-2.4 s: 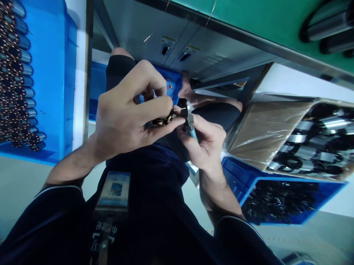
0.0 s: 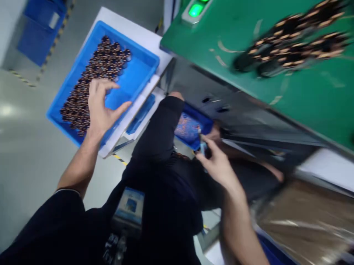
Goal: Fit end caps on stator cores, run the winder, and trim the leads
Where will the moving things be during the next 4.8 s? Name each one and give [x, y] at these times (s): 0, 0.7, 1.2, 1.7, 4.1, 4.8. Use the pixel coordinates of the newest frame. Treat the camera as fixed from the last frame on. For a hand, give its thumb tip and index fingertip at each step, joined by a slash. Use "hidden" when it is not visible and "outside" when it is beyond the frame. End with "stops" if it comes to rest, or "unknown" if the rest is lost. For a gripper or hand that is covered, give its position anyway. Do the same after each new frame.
blue-handled wire cutters: [202, 144] [237, 161] [248, 168] [244, 170] [208, 142] [205, 158]
copper-wound stator: [253, 57] [272, 105] [241, 146] [235, 150] [99, 100] hidden
copper-wound stator: [287, 31] [287, 31] hidden hidden hidden outside
left hand: [135, 111]/[120, 91] [281, 113]/[259, 115] [254, 156]/[238, 151] [255, 175]/[231, 152] [117, 106]/[104, 96] [261, 53]/[262, 34]
right hand: [196, 152]/[199, 136] [224, 166]/[225, 146] [230, 174]/[236, 147] [226, 178]/[232, 150] [197, 147]/[204, 132] [199, 165]/[201, 146]

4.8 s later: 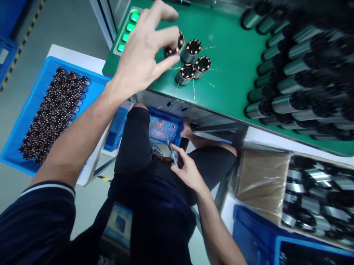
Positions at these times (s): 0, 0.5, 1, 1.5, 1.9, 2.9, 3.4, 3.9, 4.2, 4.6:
blue-handled wire cutters: [174, 155] [189, 156] [190, 158] [186, 149] [188, 149] [173, 140] [170, 144] [187, 159] [194, 157] [196, 156]
copper-wound stator: [174, 45] [171, 137] [171, 142] [176, 130] [183, 133] [60, 142] hidden hidden hidden hidden
copper-wound stator: [185, 74] [185, 74] [185, 74] [185, 74] [185, 74] [185, 74] [185, 74] [187, 112] [182, 138] [180, 141]
left hand: [172, 74]/[165, 63] [185, 145]/[171, 140] [187, 155]/[171, 146] [182, 135]/[176, 134] [195, 138]/[179, 139] [75, 133]/[66, 137] [160, 101]/[152, 84] [197, 117]/[183, 118] [192, 146]/[183, 143] [196, 152]/[182, 144]
right hand: [172, 163]/[169, 146] [182, 164]/[177, 143] [182, 163]/[175, 146] [173, 153]/[179, 133] [175, 151]/[181, 132] [168, 146]/[170, 138] [167, 152]/[165, 137] [179, 165]/[177, 146] [184, 165]/[181, 141] [187, 164]/[181, 141]

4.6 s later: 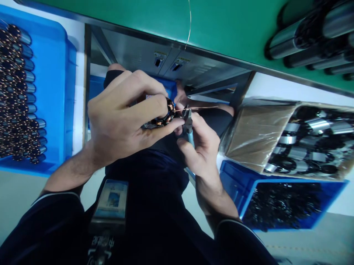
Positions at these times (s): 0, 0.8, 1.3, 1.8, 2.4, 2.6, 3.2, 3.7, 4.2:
blue-handled wire cutters: [188, 126] [178, 121] [177, 108] [169, 109] [161, 117] [168, 117] [203, 129] [195, 126] [192, 113]
copper-wound stator: [162, 112] [168, 98] [148, 88] [23, 116] hidden hidden hidden hidden hidden
copper-wound stator: outside outside outside outside outside outside [182, 92] [169, 113] [163, 98]
left hand: [187, 124]/[167, 115] [183, 100]/[170, 106] [160, 84]/[152, 95] [46, 105]/[30, 113] [115, 43]/outside [188, 2]/outside [194, 104]/[181, 107] [188, 117]/[175, 116] [180, 107]/[165, 106]
right hand: [177, 137]/[169, 110] [166, 126]/[171, 101] [167, 118]/[167, 93] [163, 121]/[166, 101] [159, 127]/[156, 108] [164, 129]/[160, 109] [190, 138]/[190, 107] [182, 139]/[176, 112] [178, 124]/[182, 95]

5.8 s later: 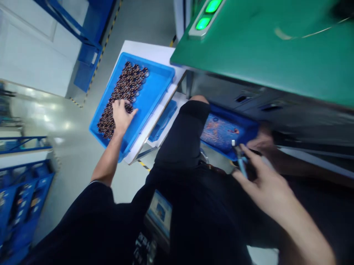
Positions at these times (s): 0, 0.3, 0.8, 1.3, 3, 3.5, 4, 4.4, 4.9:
blue-handled wire cutters: [241, 161] [226, 162] [281, 191] [307, 195] [265, 151] [243, 157] [229, 161] [242, 157] [254, 165]
copper-wound stator: outside outside outside [307, 165] [256, 123] [136, 102] hidden hidden hidden
left hand: [142, 103]/[129, 106] [260, 65]/[271, 17] outside/[349, 96] outside/[281, 160] [276, 124]/[252, 130] [144, 101]/[139, 104] [146, 113]/[140, 109] [155, 133]/[150, 120] [150, 127]/[147, 122]
right hand: [225, 167]/[233, 146] [220, 170]/[219, 145] [259, 192]/[261, 161] [273, 197]/[286, 161] [243, 158]/[253, 134] unknown

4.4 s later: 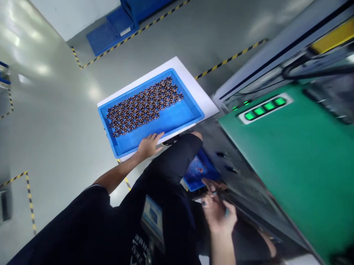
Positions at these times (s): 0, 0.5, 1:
blue-handled wire cutters: [217, 200] [225, 211] outside
left hand: [161, 147]/[162, 134] [162, 142]/[161, 135] [241, 249]/[253, 250]
right hand: [227, 200]/[216, 193] [223, 210]/[211, 196] outside

